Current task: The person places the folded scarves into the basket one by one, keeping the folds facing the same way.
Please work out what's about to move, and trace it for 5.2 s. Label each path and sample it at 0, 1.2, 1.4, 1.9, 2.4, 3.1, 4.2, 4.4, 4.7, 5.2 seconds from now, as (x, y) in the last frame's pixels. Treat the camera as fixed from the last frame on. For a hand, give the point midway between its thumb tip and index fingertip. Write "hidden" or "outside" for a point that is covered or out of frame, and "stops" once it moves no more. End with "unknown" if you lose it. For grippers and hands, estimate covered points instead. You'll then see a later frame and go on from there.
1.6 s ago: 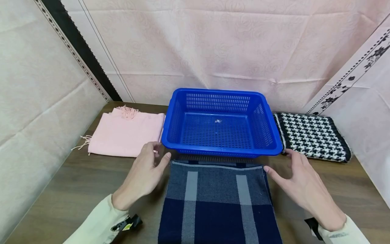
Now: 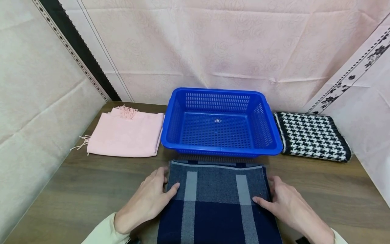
left hand: (172, 176) (173, 184) (172, 186) (173, 196) (173, 195) (170, 194) (171, 194) (171, 194) (171, 195) (171, 197)
right hand: (260, 187) (260, 203) (259, 202) (255, 198) (256, 196) (261, 191) (266, 192) (267, 192) (269, 193) (273, 194)

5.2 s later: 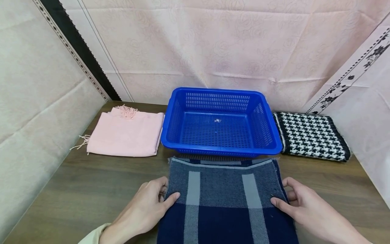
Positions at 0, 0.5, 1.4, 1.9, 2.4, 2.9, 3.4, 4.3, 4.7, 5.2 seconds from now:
navy and grey plaid scarf: (224, 207) (225, 207) (228, 202) (229, 199) (230, 189) (229, 181) (228, 173) (227, 162) (226, 157) (227, 151)
left hand: (171, 196) (170, 196) (170, 190) (169, 187) (171, 177) (169, 168) (170, 161) (173, 149) (174, 143) (174, 138)
right hand: (272, 193) (278, 197) (282, 190) (285, 185) (285, 177) (285, 170) (283, 162) (279, 148) (279, 143) (279, 139)

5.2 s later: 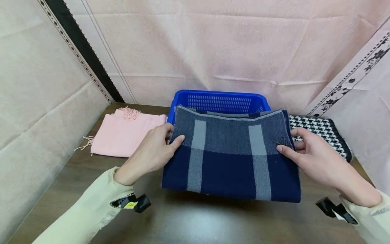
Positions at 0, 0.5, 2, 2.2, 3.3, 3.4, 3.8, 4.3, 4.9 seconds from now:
navy and grey plaid scarf: (229, 152) (229, 146) (228, 134) (228, 133) (229, 124) (229, 124) (229, 121) (227, 118) (223, 119)
left hand: (177, 139) (179, 133) (182, 116) (182, 115) (184, 111) (185, 110) (186, 108) (185, 104) (184, 104)
right hand: (280, 140) (277, 134) (274, 120) (274, 118) (270, 113) (270, 112) (269, 109) (266, 107) (261, 108)

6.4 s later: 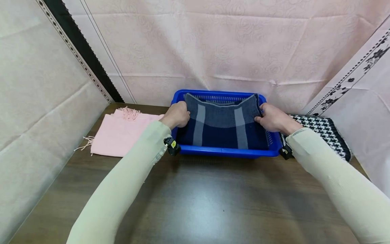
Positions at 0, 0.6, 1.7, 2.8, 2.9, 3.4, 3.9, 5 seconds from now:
left hand: (187, 115) (186, 117) (186, 122) (193, 136) (193, 137) (197, 135) (201, 130) (208, 122)
right hand: (256, 118) (255, 117) (255, 119) (244, 139) (243, 142) (242, 142) (247, 137) (252, 132)

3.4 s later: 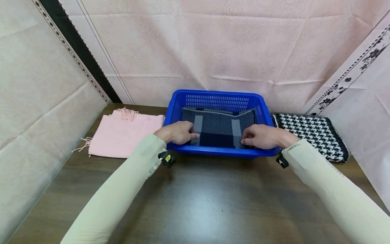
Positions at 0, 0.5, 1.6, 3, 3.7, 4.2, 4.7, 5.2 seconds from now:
left hand: (195, 136) (199, 131) (206, 123) (219, 122) (224, 121) (232, 119) (240, 118) (253, 116)
right hand: (240, 142) (245, 137) (250, 132) (266, 123) (278, 120) (287, 119) (296, 118) (306, 116)

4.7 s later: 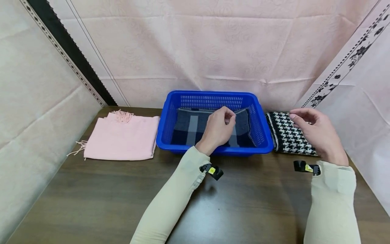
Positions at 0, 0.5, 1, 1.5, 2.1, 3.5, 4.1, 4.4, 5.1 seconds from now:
left hand: (234, 117) (246, 115) (254, 116) (258, 118) (267, 119) (289, 127) (293, 129) (292, 129) (296, 129)
right hand: (287, 115) (297, 113) (301, 113) (307, 113) (310, 114) (317, 119) (318, 121) (322, 121) (322, 125)

